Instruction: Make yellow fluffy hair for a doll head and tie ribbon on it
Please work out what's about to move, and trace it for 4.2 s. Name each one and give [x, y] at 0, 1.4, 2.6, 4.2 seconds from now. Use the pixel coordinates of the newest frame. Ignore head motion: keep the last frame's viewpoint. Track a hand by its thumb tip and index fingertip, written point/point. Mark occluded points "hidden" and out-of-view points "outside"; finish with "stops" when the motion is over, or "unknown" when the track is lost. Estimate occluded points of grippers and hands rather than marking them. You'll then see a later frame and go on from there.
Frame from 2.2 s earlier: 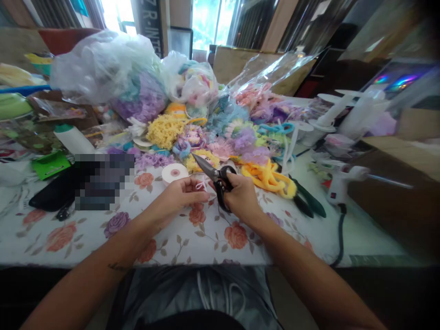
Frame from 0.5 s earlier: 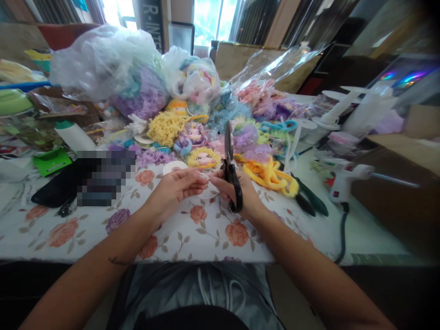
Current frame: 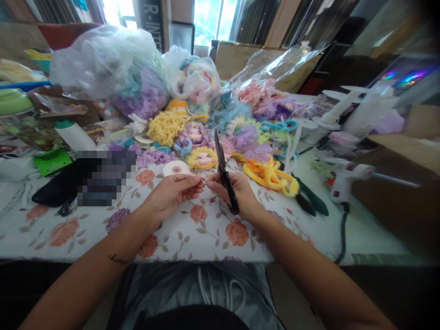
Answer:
black-handled scissors: [224, 174] [219, 178] [211, 186] [210, 188]
small pink ribbon bow: [204, 182] [170, 155] stops
left hand: [201, 178]/[202, 181] [179, 158]/[177, 158] [176, 155]/[174, 154] [177, 155]/[175, 155]
right hand: [205, 184]/[207, 184] [216, 181]/[223, 201] [203, 195]/[224, 209] [198, 197]/[222, 210]

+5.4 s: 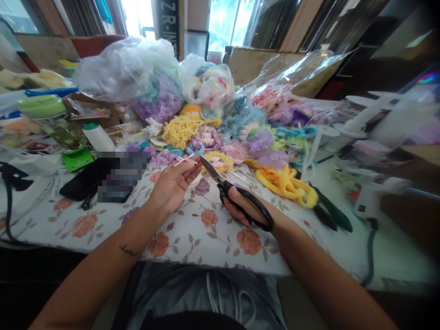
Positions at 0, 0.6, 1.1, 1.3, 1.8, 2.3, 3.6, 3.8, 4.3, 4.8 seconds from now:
small pink ribbon bow: [190, 159] [197, 169] [209, 182] [210, 184] [216, 182] [220, 183] [214, 186] stops
left hand: [194, 162]/[193, 160] [206, 174]/[204, 175] [220, 190]/[219, 190] [220, 191]/[218, 193] [223, 191]/[217, 188] [218, 193]/[216, 173] [216, 185]/[213, 188] [215, 182]/[212, 184] [214, 184]/[213, 187] [215, 186]/[215, 192]

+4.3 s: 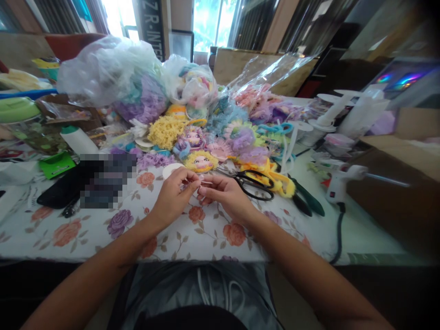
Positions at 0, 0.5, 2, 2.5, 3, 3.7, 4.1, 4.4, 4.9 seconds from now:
left hand: [198, 181]/[198, 184] [199, 183]/[200, 188] [200, 183]/[202, 181] [198, 185]/[203, 186] [205, 187]/[201, 178] [199, 177]/[197, 177] [201, 179]/[200, 185] [201, 183]/[198, 185] [201, 186]/[199, 186]
right hand: [200, 190]/[196, 184] [204, 186]/[204, 191] [204, 186]/[200, 193] [204, 190]/[200, 198] [205, 186]/[200, 191] [201, 182]/[198, 186] [204, 181]/[201, 183] [202, 184]/[199, 186] [204, 184]/[201, 187]

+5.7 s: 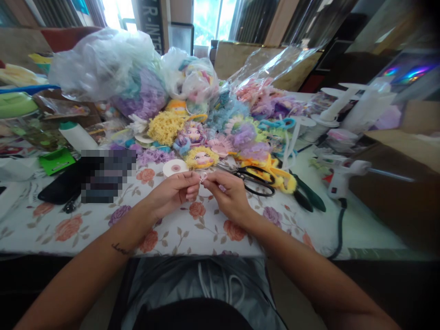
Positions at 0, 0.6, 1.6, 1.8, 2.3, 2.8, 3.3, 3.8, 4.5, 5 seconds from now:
left hand: [201, 178]/[197, 184] [204, 177]/[200, 185] [203, 178]/[201, 181] [205, 179]/[202, 183] [203, 175]/[201, 182] [204, 177]/[196, 186] [203, 178]/[197, 186] [202, 176]/[198, 183] [200, 173]/[200, 173] [201, 177]/[199, 178]

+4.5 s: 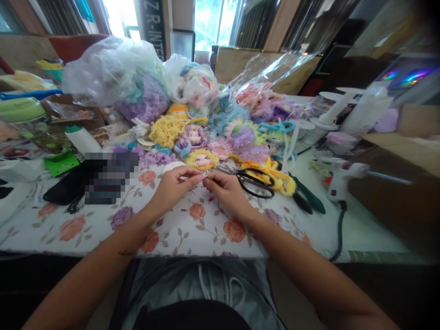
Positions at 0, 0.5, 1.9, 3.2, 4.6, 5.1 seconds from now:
small pink ribbon bow: [203, 180] [202, 180] [200, 179] [192, 183] [189, 199] [189, 199]
left hand: [201, 175]/[201, 175] [201, 179]/[199, 181] [201, 177]/[198, 180] [185, 196]/[183, 199] [73, 90]/[68, 89] [66, 90]/[60, 91]
right hand: [205, 179]/[203, 186] [204, 180]/[201, 184] [199, 181]/[203, 187] [199, 182]/[199, 185] [207, 178]/[202, 177] [210, 181]/[208, 183]

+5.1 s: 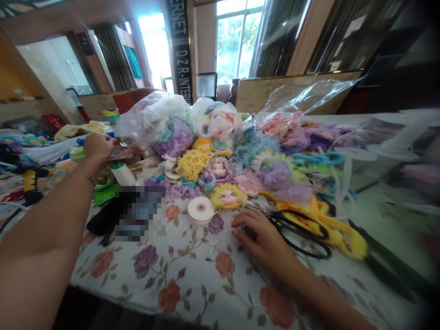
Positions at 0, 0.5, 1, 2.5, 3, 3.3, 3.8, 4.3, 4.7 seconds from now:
loose pink ribbon strand: hidden hidden [247, 209] [249, 204] [235, 213] [234, 218] [237, 220] [230, 218] [235, 225]
left hand: [116, 138]/[112, 138] [204, 194]/[202, 191] [211, 219]/[202, 215] [213, 203]/[214, 199] [235, 213]/[234, 210] [239, 223]/[239, 220] [240, 225]/[238, 216] [231, 215]/[231, 215] [241, 228]/[241, 227]
right hand: [237, 228]/[235, 229] [246, 234]/[247, 239] [254, 214]/[258, 217] [256, 211]/[260, 217] [242, 221]/[245, 223] [235, 225]/[238, 227] [237, 221]/[240, 226] [235, 225]/[234, 224] [237, 224]/[233, 226]

